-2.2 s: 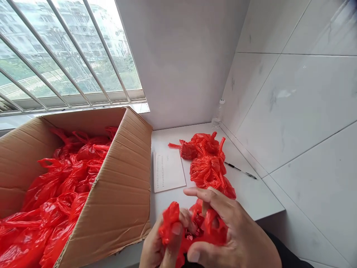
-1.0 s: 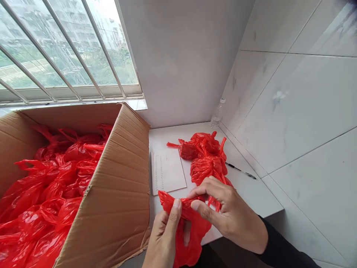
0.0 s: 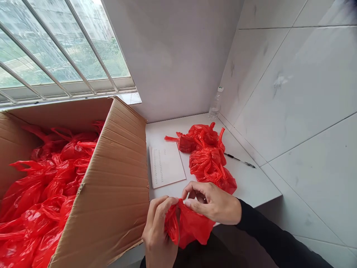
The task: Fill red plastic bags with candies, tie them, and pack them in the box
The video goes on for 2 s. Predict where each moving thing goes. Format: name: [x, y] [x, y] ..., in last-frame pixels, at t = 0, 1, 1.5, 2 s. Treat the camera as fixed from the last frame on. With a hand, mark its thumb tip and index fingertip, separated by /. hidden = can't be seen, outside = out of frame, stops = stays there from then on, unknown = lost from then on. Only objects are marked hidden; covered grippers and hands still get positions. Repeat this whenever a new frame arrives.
red plastic candy bag: [191, 223] [192, 216] [182, 226] [186, 238]
right hand: [185, 205]/[181, 202] [186, 187]/[185, 192] [182, 204]/[177, 202] [207, 202]/[204, 195]

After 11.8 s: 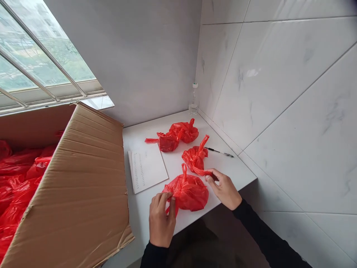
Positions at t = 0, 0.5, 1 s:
red plastic candy bag: [188, 193] [180, 199] [182, 200]
left hand: [176, 197]/[178, 195] [161, 212]/[162, 211] [161, 211]/[163, 205]
right hand: [205, 177]/[201, 176] [196, 189]/[192, 190] [202, 183]/[201, 184]

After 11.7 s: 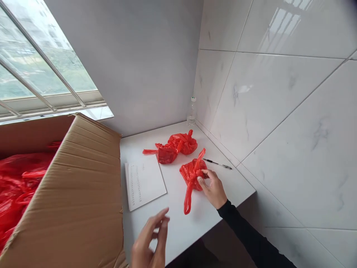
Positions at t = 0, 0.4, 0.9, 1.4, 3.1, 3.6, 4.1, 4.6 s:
red plastic candy bag: [193, 173] [187, 211] [184, 215] [185, 218] [181, 236] [180, 235] [175, 237] [173, 234]
left hand: [165, 223]/[165, 210] [174, 216]/[177, 217] [163, 225]/[162, 216] [169, 229]/[170, 210] unknown
right hand: [198, 177]/[199, 173] [201, 200]/[200, 203] [200, 201]/[196, 198] [200, 215]/[196, 208] [197, 221]/[183, 206] [190, 241]/[175, 224] [191, 228]/[185, 222] [178, 239]/[169, 214]

